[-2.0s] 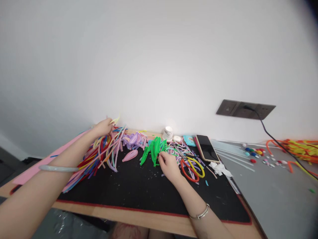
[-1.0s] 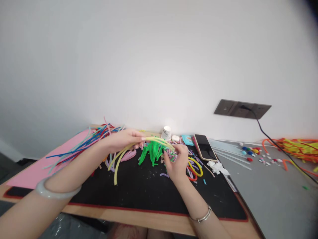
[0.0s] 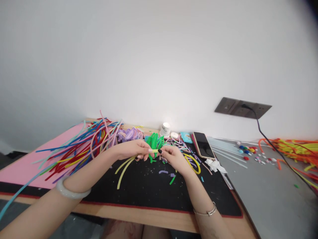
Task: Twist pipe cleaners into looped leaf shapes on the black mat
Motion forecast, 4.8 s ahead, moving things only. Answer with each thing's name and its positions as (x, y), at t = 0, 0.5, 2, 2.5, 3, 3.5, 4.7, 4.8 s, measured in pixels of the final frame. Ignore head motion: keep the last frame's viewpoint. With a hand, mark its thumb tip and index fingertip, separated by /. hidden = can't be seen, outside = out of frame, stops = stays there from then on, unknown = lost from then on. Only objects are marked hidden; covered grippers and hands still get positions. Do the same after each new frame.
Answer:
bunch of pale yellow pipe cleaners: (137, 155) (140, 157) (140, 153) (141, 155) (141, 155) (138, 157) (151, 161) (147, 161)
left hand: (155, 151)/(153, 158) (151, 154)/(146, 163) (141, 153)/(138, 160) (141, 153)/(138, 161) (140, 155)/(137, 162) (138, 164)/(141, 166) (160, 151)/(155, 158) (156, 152)/(151, 157)
right hand: (160, 151)/(160, 157) (167, 158)/(169, 162) (176, 146)/(178, 151) (178, 144)/(180, 149) (178, 143)/(179, 145) (176, 147)/(179, 147) unknown

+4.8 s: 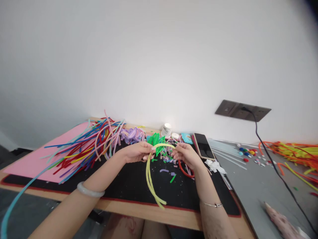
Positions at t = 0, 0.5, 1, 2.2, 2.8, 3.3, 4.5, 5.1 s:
bunch of pale yellow pipe cleaners: (149, 159) (143, 170) (149, 167) (158, 164) (156, 153) (154, 150) (160, 160) (162, 156)
left hand: (158, 150)/(152, 155) (157, 154)/(152, 160) (157, 150)/(156, 154) (156, 146)/(154, 150) (156, 146)/(153, 150) (154, 144)/(152, 147) (156, 148)/(153, 152) (151, 147)/(154, 147)
right hand: (174, 145)/(176, 150) (165, 151)/(161, 143) (163, 150)/(160, 155) (156, 155)/(156, 160) (154, 154)/(154, 161) (155, 154)/(158, 161) (159, 156)/(164, 162) (162, 154)/(168, 162)

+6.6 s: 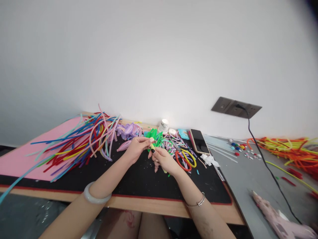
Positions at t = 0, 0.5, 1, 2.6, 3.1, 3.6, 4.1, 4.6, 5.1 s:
bunch of pale yellow pipe cleaners: (153, 147) (153, 147) (151, 147) hidden hidden (140, 155) (143, 156) stops
single pale yellow pipe cleaner: hidden hidden hidden hidden (103, 130) (137, 129) (154, 150) (162, 137) (160, 137)
left hand: (154, 141)/(153, 144) (154, 140)/(158, 142) (152, 138)/(152, 141) (145, 131)/(141, 139) unknown
right hand: (152, 150)/(151, 156) (152, 149)/(154, 157) (150, 150)/(152, 158) (99, 139)/(99, 140) (105, 125)/(102, 125) (131, 118)/(129, 119) (159, 158)/(158, 158) (167, 138)/(163, 144) (168, 137)/(165, 140)

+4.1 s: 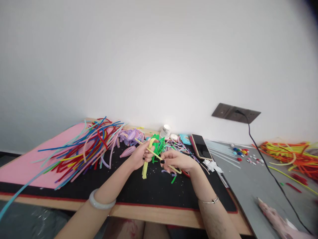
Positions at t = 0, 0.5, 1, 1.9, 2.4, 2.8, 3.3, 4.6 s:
bunch of pale yellow pipe cleaners: (146, 163) (146, 164) (146, 164) (148, 168) (147, 169) (146, 170) hidden (129, 176)
single pale yellow pipe cleaner: (158, 156) (165, 143) (163, 143) (156, 143) (155, 146) (155, 145) (153, 148) (165, 151)
left hand: (153, 141)/(157, 144) (150, 139)/(154, 148) (149, 139)/(156, 140) (156, 144)/(163, 145) stops
right hand: (163, 164)/(162, 164) (170, 144)/(166, 150) (171, 143)/(168, 146) (165, 147)/(163, 152) (163, 151)/(163, 158) (163, 150)/(164, 153) (180, 148)/(174, 147) (177, 142)/(179, 144)

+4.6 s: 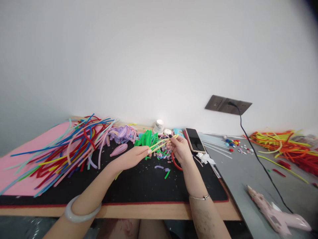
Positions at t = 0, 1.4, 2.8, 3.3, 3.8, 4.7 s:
bunch of pale yellow pipe cleaners: (118, 175) hidden (125, 158) (124, 160) (119, 158) (116, 157)
single pale yellow pipe cleaner: (157, 147) (157, 146) (161, 149) (162, 150) (158, 149) (153, 146)
left hand: (151, 151)/(150, 159) (151, 150)/(152, 147) (155, 153)/(152, 152) (153, 156)/(150, 155) (149, 153)/(146, 154) (146, 152)/(144, 150)
right hand: (169, 137)/(171, 139) (172, 135)/(173, 140) (173, 138)/(177, 141) (173, 140)/(173, 142) (173, 144)/(172, 142) (172, 144)/(172, 142)

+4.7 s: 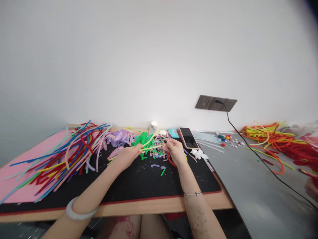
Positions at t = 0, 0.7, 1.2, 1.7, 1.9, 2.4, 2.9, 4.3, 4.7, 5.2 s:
single pale yellow pipe cleaner: (148, 146) (151, 146) (153, 148) (152, 147) (151, 146) (153, 143) (151, 144) (153, 150) (153, 151) (154, 147)
left hand: (141, 152)/(140, 150) (142, 152)/(138, 155) (144, 154)/(141, 157) (143, 153)/(141, 152) (142, 151)/(139, 153) (144, 151)/(142, 154) (145, 152)/(142, 156) (144, 156)/(141, 161) (146, 158)/(141, 163) (146, 152)/(142, 158)
right hand: (165, 142)/(166, 140) (166, 141)/(169, 145) (168, 139)/(170, 142) (167, 139)/(169, 142) (167, 140)/(169, 142) (148, 150)/(148, 148) (148, 149)/(149, 151) (163, 140)/(162, 142) (164, 138)/(161, 140) (168, 137)/(166, 140)

